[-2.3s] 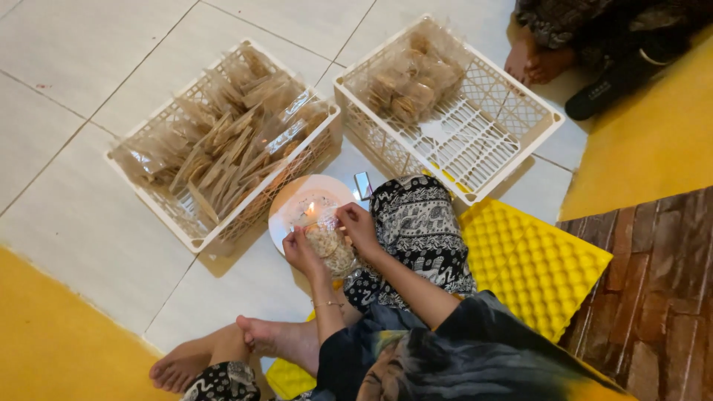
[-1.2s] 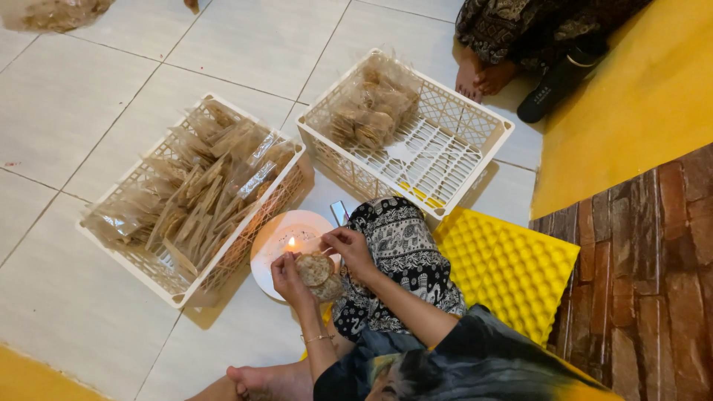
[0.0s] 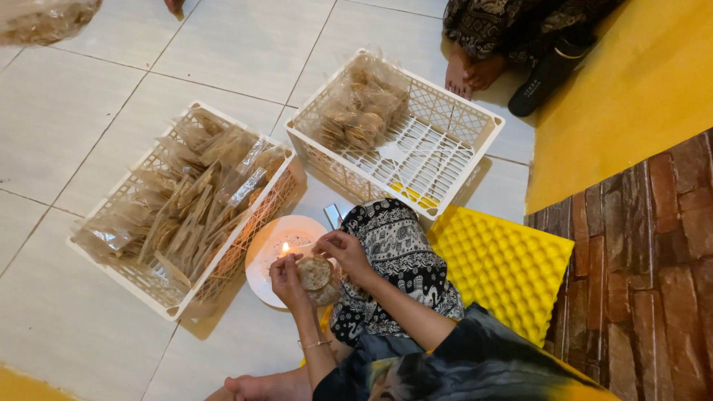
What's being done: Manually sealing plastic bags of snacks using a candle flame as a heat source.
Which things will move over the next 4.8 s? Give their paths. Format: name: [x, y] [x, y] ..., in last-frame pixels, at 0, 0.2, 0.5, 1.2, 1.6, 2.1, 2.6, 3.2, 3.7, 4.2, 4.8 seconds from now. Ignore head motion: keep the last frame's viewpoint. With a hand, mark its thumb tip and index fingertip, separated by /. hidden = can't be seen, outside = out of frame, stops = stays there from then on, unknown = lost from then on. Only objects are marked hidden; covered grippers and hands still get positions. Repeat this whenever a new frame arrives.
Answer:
clear plastic bag of round crackers: [316, 277] [317, 277] [316, 278] [302, 285] [312, 279] [313, 281] [306, 278] stops
left hand: [286, 255]/[289, 258] [286, 254]/[290, 256] [285, 256]/[287, 256] [268, 268]/[270, 269] [276, 259]/[279, 261] [276, 273]/[282, 274] [267, 279]/[273, 279] stops
right hand: [317, 241]/[317, 240] [318, 239]/[317, 243] [316, 240]/[313, 243] [308, 247]/[305, 248] [320, 234]/[319, 240] [301, 243]/[302, 248] [294, 247]/[293, 258] [291, 246]/[289, 253] stops

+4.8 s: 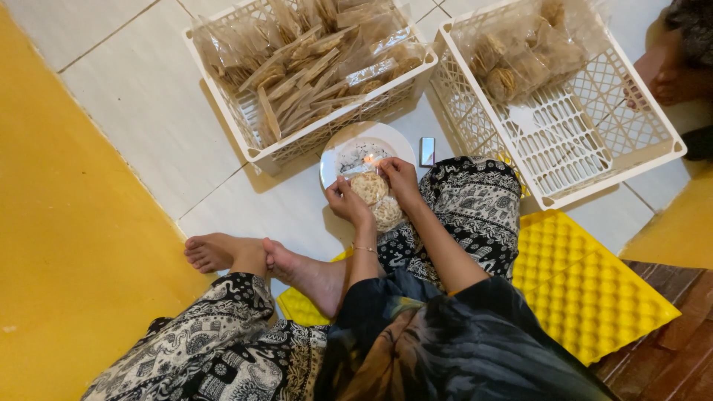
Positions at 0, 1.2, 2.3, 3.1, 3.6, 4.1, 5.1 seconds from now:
clear plastic bag of round crackers: [374, 196] [381, 197] [391, 202] [379, 201] [373, 198] stops
left hand: [339, 178]/[343, 181] [348, 176]/[350, 177] [371, 165]/[373, 166] [354, 167]/[357, 172] [345, 170]/[347, 174] stops
right hand: [383, 161]/[378, 167] [395, 160]/[390, 167] [407, 163]/[404, 168] [394, 166]/[390, 171] [384, 162]/[379, 166] [382, 158]/[378, 164] [381, 156]/[379, 163]

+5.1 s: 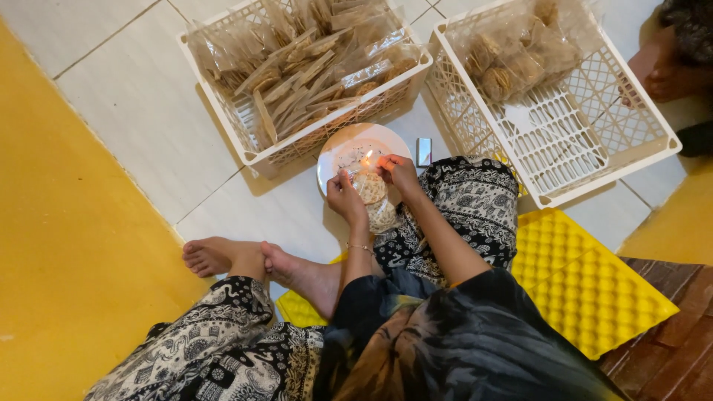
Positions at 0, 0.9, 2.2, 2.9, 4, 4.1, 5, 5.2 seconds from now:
clear plastic bag of round crackers: [372, 197] [379, 198] [403, 201] [392, 193] [372, 195] stops
left hand: [344, 172]/[345, 174] [354, 167]/[356, 169] [394, 162]/[396, 165] [371, 157]/[374, 162] [338, 171]/[342, 175] stops
right hand: [379, 157]/[376, 164] [395, 159]/[389, 165] [416, 173]/[418, 170] [414, 162]/[416, 145] [383, 155]/[380, 164] [381, 158]/[377, 166] stops

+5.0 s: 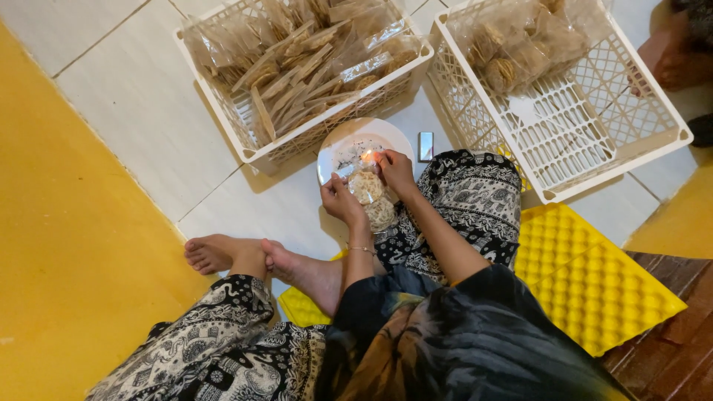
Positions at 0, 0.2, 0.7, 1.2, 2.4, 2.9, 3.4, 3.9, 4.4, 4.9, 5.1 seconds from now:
clear plastic bag of round crackers: [370, 195] [371, 195] [372, 194] [374, 194] [372, 193] [376, 194] [379, 192] [382, 192] [383, 189] [412, 185] [430, 189]
left hand: [334, 176]/[340, 179] [335, 176]/[340, 178] [338, 175]/[341, 176] [341, 170]/[345, 173] [338, 176]/[343, 178] [342, 170]/[346, 173] [347, 165]/[351, 169] [352, 164]/[355, 167] [354, 161]/[357, 164] [398, 140]/[398, 148] [422, 145]/[424, 154]
right hand: [375, 156]/[372, 167] [377, 157]/[373, 166] [380, 156]/[376, 165] [383, 155]/[378, 165] [380, 156]/[376, 165] [386, 154]/[381, 164] [391, 154]/[387, 163] [397, 155]/[392, 163] [403, 152]/[396, 162] [463, 148]/[450, 154] [463, 172]/[459, 168]

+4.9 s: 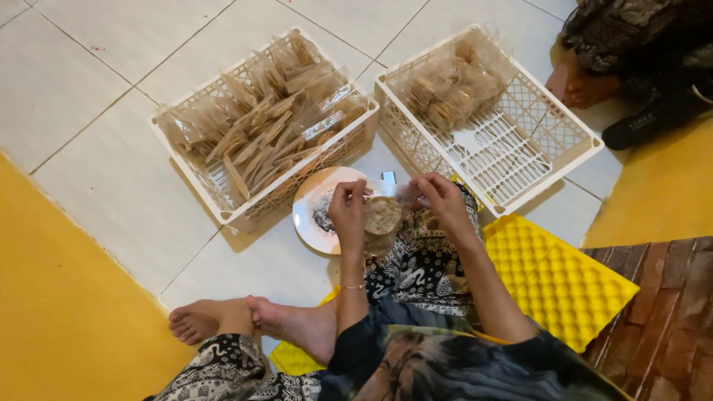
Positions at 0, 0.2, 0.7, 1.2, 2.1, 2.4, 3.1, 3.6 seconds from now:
clear plastic bag of round crackers: [381, 218] [396, 218] [398, 225] [388, 224] [359, 232] [355, 226] stops
left hand: [361, 181]/[363, 187] [381, 181]/[385, 189] [389, 189]/[392, 196] [380, 190]/[383, 198] [325, 210]/[328, 213] [321, 207]/[324, 210] stops
right hand: [418, 179]/[409, 185] [421, 198]/[418, 196] [418, 206]/[417, 193] [410, 197]/[407, 194] [358, 195]/[353, 205] [353, 192]/[348, 199] [348, 191]/[346, 199] [351, 189]/[352, 202]

